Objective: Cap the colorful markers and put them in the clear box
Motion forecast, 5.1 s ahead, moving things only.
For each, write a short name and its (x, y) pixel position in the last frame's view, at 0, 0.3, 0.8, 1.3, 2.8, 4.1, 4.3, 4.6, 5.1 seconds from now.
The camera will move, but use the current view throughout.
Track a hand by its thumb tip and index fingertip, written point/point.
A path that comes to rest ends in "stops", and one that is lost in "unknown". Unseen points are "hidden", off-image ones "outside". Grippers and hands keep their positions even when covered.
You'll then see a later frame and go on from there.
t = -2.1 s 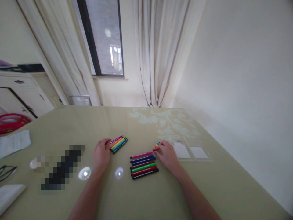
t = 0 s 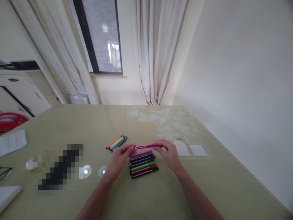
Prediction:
magenta marker: (144, 147) (144, 147) (143, 153) stops
magenta cap: (155, 145) (154, 146) (150, 152) (150, 152) (150, 152) hidden hidden hidden hidden
orange marker: (114, 142) (114, 142) (114, 142) (117, 140) (141, 146) (141, 156) stops
orange cap: hidden hidden hidden (156, 146) (154, 145) (150, 155) (151, 152) stops
yellow marker: (117, 143) (117, 143) (117, 143) (117, 143) (117, 143) (117, 143) (119, 142) (119, 142) (138, 145)
left hand: (135, 146)/(136, 146) (136, 147)/(136, 146) (139, 152)/(139, 154) (118, 144)/(119, 142) (135, 147)/(136, 145) (115, 143)/(115, 143) (114, 144)/(114, 145) (114, 143)/(115, 143) (132, 147)/(134, 146)
right hand: (153, 146)/(152, 146) (153, 147)/(152, 146) (157, 144)/(155, 144) (158, 146)/(157, 147) (153, 144)/(154, 145) (149, 152)/(150, 154) (158, 144)/(156, 145) (159, 145)/(159, 146) (153, 145)/(153, 145)

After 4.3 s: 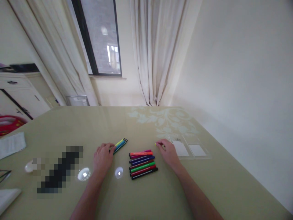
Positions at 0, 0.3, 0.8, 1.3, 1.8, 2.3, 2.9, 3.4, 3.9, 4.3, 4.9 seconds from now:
yellow marker: (119, 143) (118, 143) (137, 145) (139, 147) (142, 150) (142, 154) stops
yellow cap: hidden (156, 145) (151, 145) (151, 145) (149, 149) (150, 155) stops
light blue marker: (120, 144) (120, 144) (120, 144) (120, 144) (120, 144) (121, 144) (121, 143) (140, 146) (143, 150) (143, 156) (140, 159)
light blue cap: (157, 143) (157, 143) hidden hidden hidden hidden (157, 144) (151, 145) (149, 148) (149, 155) (149, 158)
left hand: (114, 146)/(114, 146) (114, 145)/(114, 145) (132, 148)/(134, 147) (134, 149)/(136, 149) (136, 151)/(138, 151) (115, 146)/(116, 146) (117, 145)/(118, 145) (133, 149)/(135, 148) (136, 151)/(139, 150) (137, 152)/(140, 152) (120, 147)/(120, 146)
right hand: (157, 145)/(155, 146) (158, 146)/(158, 147) (152, 145)/(153, 146) (152, 146)/(152, 145) (150, 149)/(149, 150) (154, 148)/(153, 148) (158, 144)/(158, 145) (152, 146)/(150, 145) (152, 148)/(149, 148) (147, 155)/(145, 154) (161, 144)/(160, 144)

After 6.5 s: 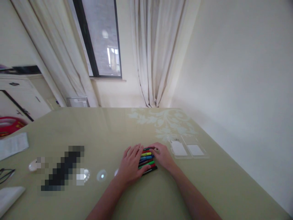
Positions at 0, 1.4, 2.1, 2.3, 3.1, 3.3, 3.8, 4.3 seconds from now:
yellow marker: (146, 155) (135, 148) (129, 149) stops
yellow cap: (149, 154) hidden (136, 146) stops
light blue marker: (145, 158) hidden hidden hidden (127, 153) stops
light blue cap: (149, 157) hidden hidden hidden hidden hidden (136, 151) (136, 151)
dark green marker: (146, 149) (127, 146) stops
black marker: (148, 171) hidden (139, 164) (140, 164) (147, 155) (153, 152) (156, 151) (155, 154)
bright green marker: (149, 164) (133, 163) (128, 165) stops
dark blue marker: hidden (135, 153) hidden hidden hidden hidden (128, 155) (128, 155)
clear plastic box: (186, 148) (157, 153) (169, 152) (167, 153) (168, 154) (168, 154) (168, 154) (169, 157)
left hand: (148, 164)/(144, 147) (141, 167)/(138, 145) (140, 165)/(141, 162) (140, 165)/(141, 164) (144, 151)/(146, 153) (146, 155)/(148, 153) (151, 163)/(152, 157) (149, 168)/(153, 161)
right hand: (150, 149)/(147, 149) (157, 152)/(156, 153) (171, 150)/(168, 146) (169, 152)/(166, 147) (150, 148)/(149, 146) (159, 142)/(159, 139) (160, 141)/(160, 137) (155, 145)/(155, 141)

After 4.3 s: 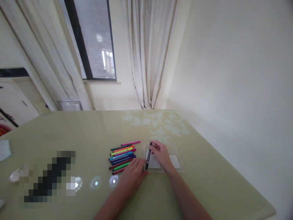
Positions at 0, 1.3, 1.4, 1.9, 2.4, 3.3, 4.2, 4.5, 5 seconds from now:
red marker: hidden (133, 166) (132, 164) (143, 154) (145, 158) (153, 154) (147, 155) stops
bright green marker: (121, 167) (121, 167) (121, 167) (121, 167) (121, 167) (121, 167) (121, 167) (121, 167) (132, 163)
left hand: (144, 171)/(147, 163) (133, 166)/(130, 167) (134, 162)/(133, 164) (143, 160)/(144, 157) (144, 160)/(148, 162) (146, 172)/(150, 161) (143, 170)/(152, 163) (145, 170)/(152, 163) (133, 163)/(132, 164)
right hand: (149, 146)/(149, 142) (150, 147)/(147, 147) (148, 147)/(146, 147) (149, 144)/(148, 146) (148, 145)/(149, 143) (154, 144)/(154, 141) (149, 151)/(146, 151) (149, 151)/(146, 150) (151, 146)/(148, 146)

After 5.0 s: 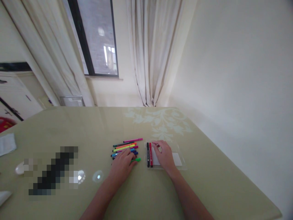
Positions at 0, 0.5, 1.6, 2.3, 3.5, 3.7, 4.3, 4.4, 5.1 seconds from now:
bright green marker: (136, 160) (143, 157) (155, 154) (154, 154) (154, 157) stops
brown marker: (123, 161) (123, 161) (123, 161) (123, 161) (132, 158) (133, 157) (142, 163) (144, 159) (146, 152)
left hand: (135, 159)/(135, 160) (142, 152)/(144, 156) (142, 168)/(155, 161) (144, 168)/(154, 161) (132, 159)/(133, 159) (137, 156)/(137, 158) (144, 152)/(145, 159) (146, 154)/(147, 159) (147, 159)/(144, 153)
right hand: (154, 144)/(151, 144) (146, 148)/(145, 148) (154, 142)/(152, 142) (153, 146)/(150, 145) (155, 143)/(153, 144) (153, 143)/(151, 145) (147, 148)/(147, 150) (150, 145)/(150, 147) (151, 144)/(150, 139)

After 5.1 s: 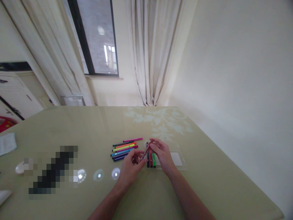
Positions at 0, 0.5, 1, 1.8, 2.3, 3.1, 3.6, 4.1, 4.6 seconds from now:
brown marker: (145, 153) (157, 152) (156, 155) stops
dark purple marker: (120, 158) (120, 158) (120, 158) (132, 154) (136, 152) (160, 153) (157, 155) (156, 157) (156, 158)
dark blue marker: (122, 155) (122, 155) (122, 155) (122, 155) (122, 155) (122, 155) (122, 155) (122, 155) (130, 152)
left hand: (147, 158)/(144, 153) (149, 169)/(154, 161) (146, 168)/(156, 159) (137, 158)/(140, 155) (136, 153)/(136, 154) (151, 172)/(157, 161) (148, 170)/(158, 162) (148, 172)/(158, 164) (127, 154)/(128, 152)
right hand: (150, 144)/(150, 139) (158, 143)/(157, 138) (156, 146)/(154, 141) (156, 146)/(154, 147) (150, 147)/(149, 149) (161, 140)/(160, 140) (157, 144)/(155, 143) (156, 149)/(155, 149) (157, 145)/(156, 147)

